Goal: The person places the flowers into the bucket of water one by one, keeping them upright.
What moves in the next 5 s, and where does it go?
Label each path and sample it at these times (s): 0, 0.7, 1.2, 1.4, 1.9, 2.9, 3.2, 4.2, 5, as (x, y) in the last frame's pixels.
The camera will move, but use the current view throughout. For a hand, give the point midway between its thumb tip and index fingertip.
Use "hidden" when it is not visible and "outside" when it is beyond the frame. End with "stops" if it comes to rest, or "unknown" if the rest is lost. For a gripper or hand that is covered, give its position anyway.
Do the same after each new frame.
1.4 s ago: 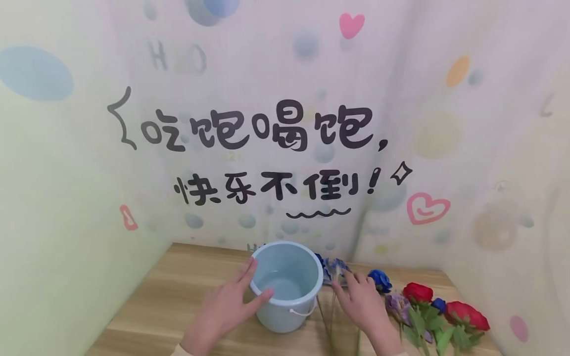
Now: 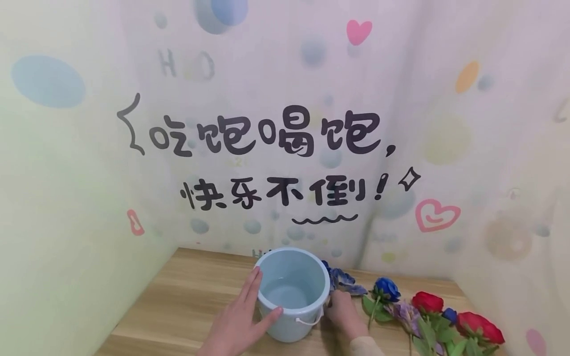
small blue rose: hidden (327, 268) (338, 252) (340, 246) (370, 211) (406, 180) (370, 196) (317, 231) (321, 237)

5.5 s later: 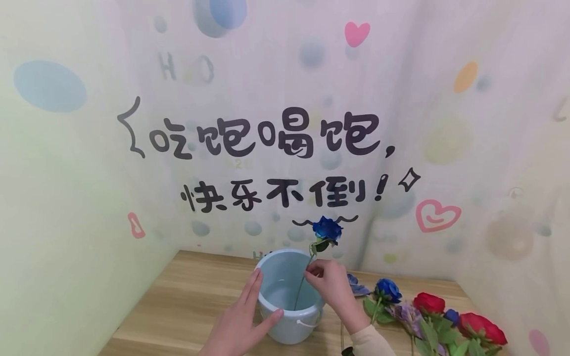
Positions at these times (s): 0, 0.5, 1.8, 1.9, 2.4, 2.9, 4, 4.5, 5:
small blue rose: (324, 238) (334, 239) (338, 244) (338, 243) (335, 244) (327, 240) stops
blue-violet iris: (355, 286) (355, 286) (355, 286) (355, 286) (355, 286) (355, 286) (345, 284) (343, 282) (344, 277)
right hand: (304, 274) (311, 274) (315, 275) (315, 275) (314, 276) (343, 265) (340, 309) (342, 308) (345, 299)

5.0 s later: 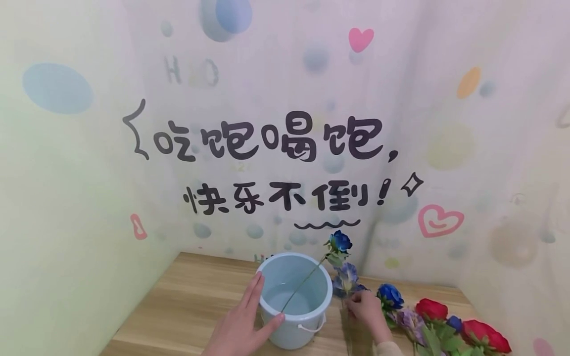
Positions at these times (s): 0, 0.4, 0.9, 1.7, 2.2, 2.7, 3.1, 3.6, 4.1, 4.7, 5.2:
blue-violet iris: (347, 281) (359, 261) (373, 242) (389, 220) (396, 209) (375, 212) (353, 218) (339, 232) (327, 241) (318, 247) (313, 252)
right hand: (347, 303) (355, 285) (365, 263) (378, 237) (378, 228) (360, 226) (341, 235) (328, 247) (318, 257) (311, 263) (306, 269)

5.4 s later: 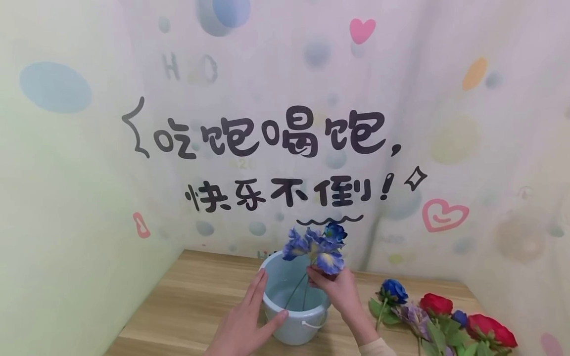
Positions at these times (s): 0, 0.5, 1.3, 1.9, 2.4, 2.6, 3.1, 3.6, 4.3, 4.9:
blue-violet iris: (313, 251) (312, 254) (327, 253) (340, 250) (342, 250) (341, 250) (339, 255) stops
right hand: (308, 268) (307, 272) (321, 269) (328, 267) (329, 269) (330, 271) (331, 271) (342, 284) unknown

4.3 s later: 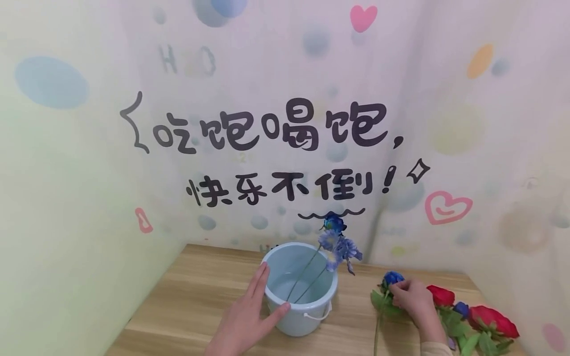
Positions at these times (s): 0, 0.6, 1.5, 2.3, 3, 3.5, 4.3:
large blue rose: (391, 286) (390, 286) (388, 285) (392, 256) (390, 230) (406, 210) (417, 193)

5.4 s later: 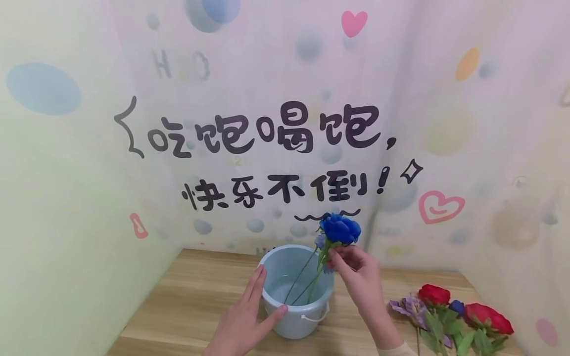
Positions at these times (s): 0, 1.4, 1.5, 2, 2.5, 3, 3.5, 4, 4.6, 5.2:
large blue rose: (337, 237) (352, 247) (355, 247) (356, 248) (355, 247) (357, 249) (358, 251) stops
right hand: (330, 253) (342, 259) (344, 259) (347, 259) (346, 258) (344, 259) (344, 262) (344, 266) (342, 268) (336, 269)

